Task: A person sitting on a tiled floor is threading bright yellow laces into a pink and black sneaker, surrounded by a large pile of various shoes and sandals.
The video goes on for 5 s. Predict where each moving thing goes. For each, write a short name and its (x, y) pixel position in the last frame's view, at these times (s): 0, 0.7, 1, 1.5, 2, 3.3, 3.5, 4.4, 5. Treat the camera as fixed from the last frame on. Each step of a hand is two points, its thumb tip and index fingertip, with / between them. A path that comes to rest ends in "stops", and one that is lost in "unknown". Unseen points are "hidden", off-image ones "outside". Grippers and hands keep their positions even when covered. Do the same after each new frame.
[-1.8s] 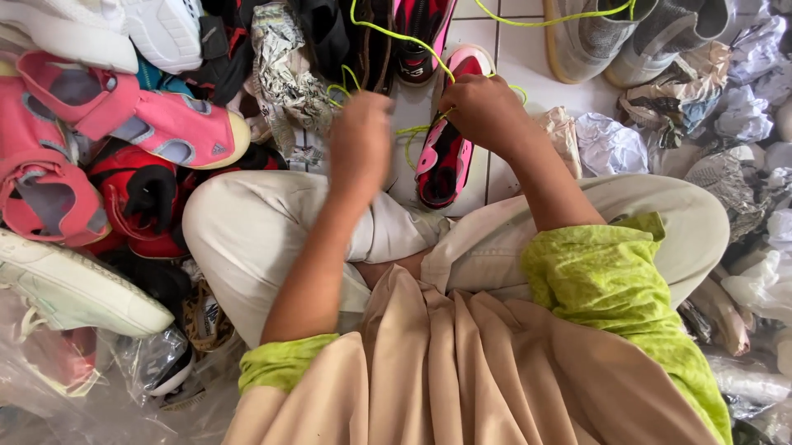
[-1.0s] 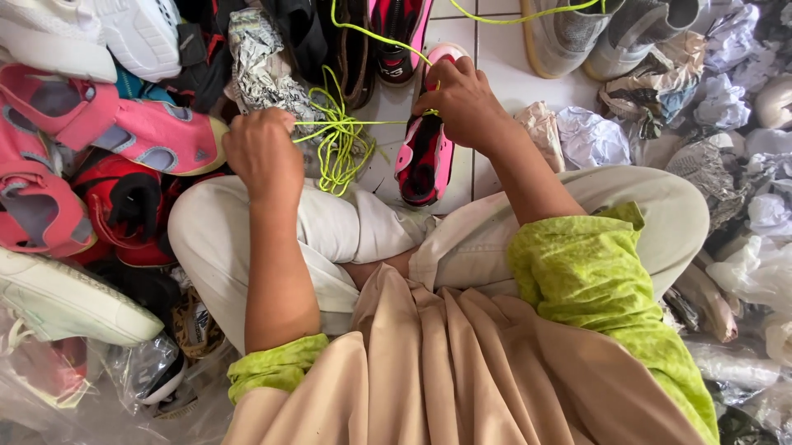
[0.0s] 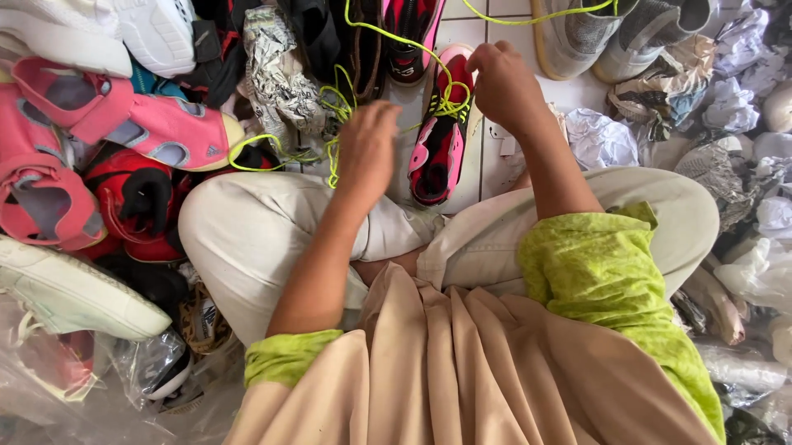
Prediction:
neon yellow shoelace: (337, 124) (340, 131) (338, 132) (388, 123) (357, 130) (343, 134) stops
left hand: (376, 129)/(393, 108) (405, 130)/(414, 119) (397, 129)/(403, 123) (368, 128)/(375, 118) (327, 126)/(338, 120) (411, 124)/(410, 123) (408, 122)/(407, 122) (409, 122)/(409, 120) (406, 131)/(418, 115)
right hand: (488, 77)/(468, 77) (443, 119)/(464, 119) (440, 107)/(422, 100) (474, 107)/(424, 113) (464, 106)/(423, 112) (446, 118)/(451, 126) (449, 116)/(459, 124) (446, 122)/(455, 123) (455, 102)/(474, 104)

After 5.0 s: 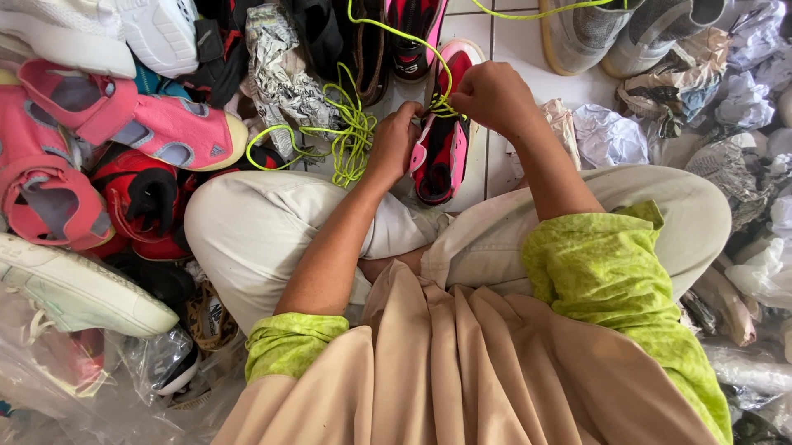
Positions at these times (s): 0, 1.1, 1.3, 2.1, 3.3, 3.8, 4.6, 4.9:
pink and black sneaker: (447, 129) (446, 128) (447, 128) (463, 142) (463, 142) (463, 142) (463, 142) (458, 131)
neon yellow shoelace: (350, 131) (345, 125) (349, 122) (447, 96) (475, 120) (455, 119) (364, 129) (363, 126)
left hand: (411, 130)/(423, 113) (405, 105)/(413, 87) (442, 59)/(445, 57) (391, 105)/(391, 93) (459, 98)/(461, 106) (442, 88)/(445, 83) (481, 119)/(494, 77) (440, 114)/(461, 92)
right hand: (460, 100)/(479, 102) (467, 116)/(484, 124) (462, 116)/(482, 119) (609, 21)/(604, 22) (511, 54)/(484, 63) (455, 92)/(461, 81) (473, 110)/(473, 120) (486, 94)/(494, 108)

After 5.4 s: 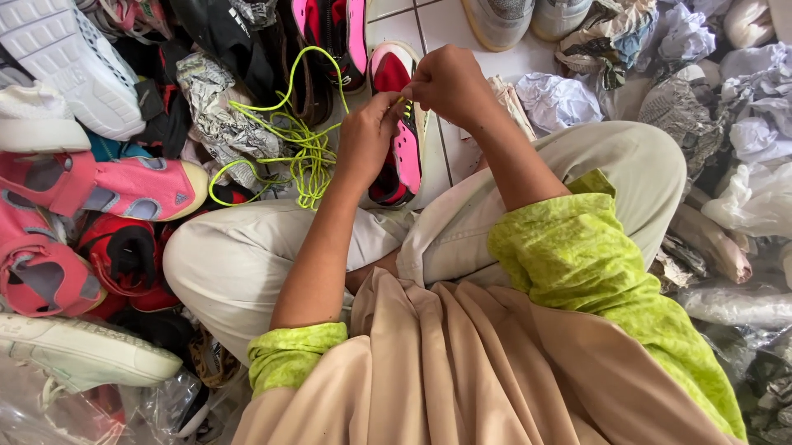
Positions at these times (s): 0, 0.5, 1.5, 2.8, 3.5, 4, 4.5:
left hand: (397, 108)/(403, 98) (395, 114)/(400, 111) (400, 127)/(398, 122) (403, 131)/(401, 131) (406, 131)/(401, 127) (407, 130)/(401, 120) (406, 131)/(401, 127)
right hand: (402, 91)/(419, 102) (405, 118)/(425, 124) (420, 116)/(416, 123) (418, 121)/(415, 124) (437, 119)/(435, 122) (539, 52)/(533, 40) (501, 34)/(512, 4)

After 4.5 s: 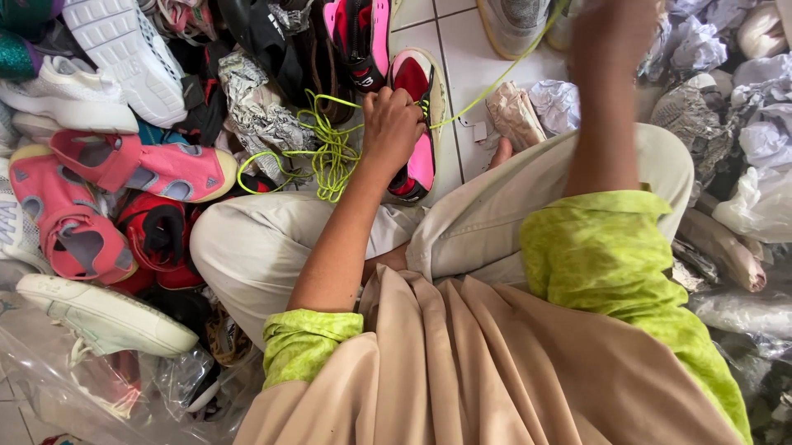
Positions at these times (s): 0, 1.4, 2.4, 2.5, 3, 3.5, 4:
neon yellow shoelace: (332, 148) (400, 110) (329, 150) (329, 151) (329, 149) stops
left hand: (423, 125)/(418, 121) (372, 133)/(364, 107) (386, 137)/(388, 129) (386, 135)/(387, 130) (378, 131)/(381, 130) (383, 130)/(384, 124) (377, 127)/(375, 134)
right hand: (516, 34)/(527, 6) (661, 38)/(651, 23) (438, 131)/(439, 122) (439, 132)/(439, 124) (506, 99)/(511, 97) (445, 128)/(442, 115) (448, 131)/(448, 130)

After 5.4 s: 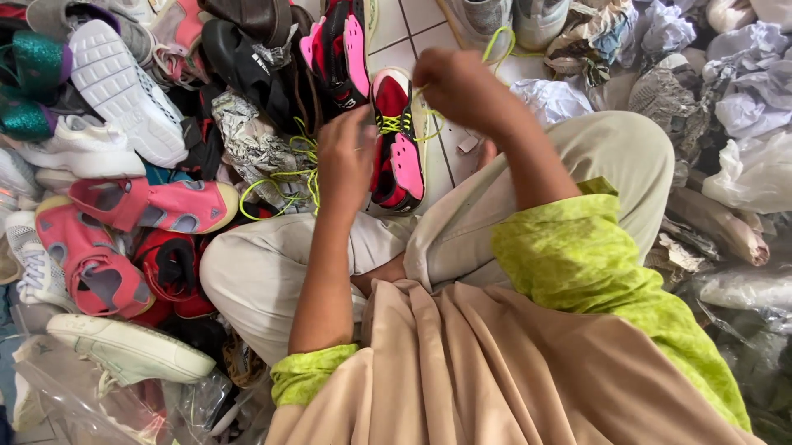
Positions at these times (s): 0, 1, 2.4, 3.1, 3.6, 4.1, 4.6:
neon yellow shoelace: (402, 124) (411, 120) hidden (327, 172) stops
left hand: (374, 131)/(370, 110) (404, 118)/(377, 73) (414, 154)/(406, 130) (399, 133)/(403, 132) (403, 133)/(403, 132) stops
right hand: (439, 89)/(418, 88) (488, 44)/(469, 38) unknown

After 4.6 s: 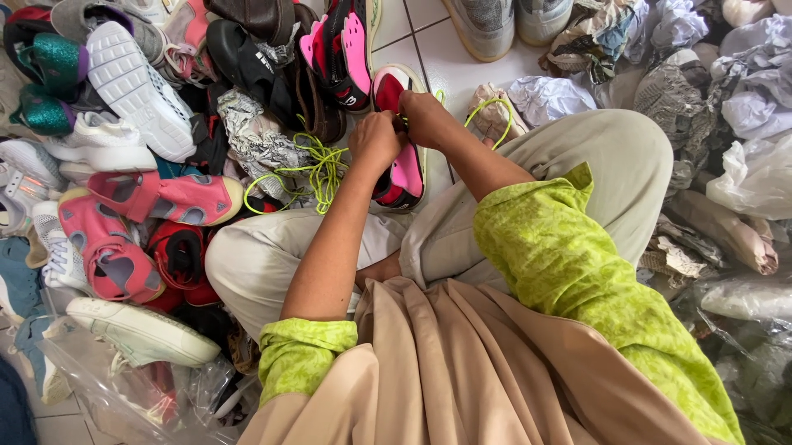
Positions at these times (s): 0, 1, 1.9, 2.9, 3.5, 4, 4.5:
neon yellow shoelace: (325, 166) (325, 166) (354, 116) (366, 102) (422, 71) (360, 100) (322, 114)
left hand: (403, 133)/(398, 126) (381, 138)/(384, 128) (324, 107)/(321, 112) (330, 101)/(334, 99) (400, 132)/(394, 111) (354, 102)/(356, 107) (238, 99)/(242, 104)
right hand: (411, 129)/(404, 113) (409, 119)/(388, 118) (405, 121)/(387, 118) (356, 66)/(358, 72) (374, 27)/(362, 31) (364, 88)/(378, 100) (395, 107)/(393, 124)

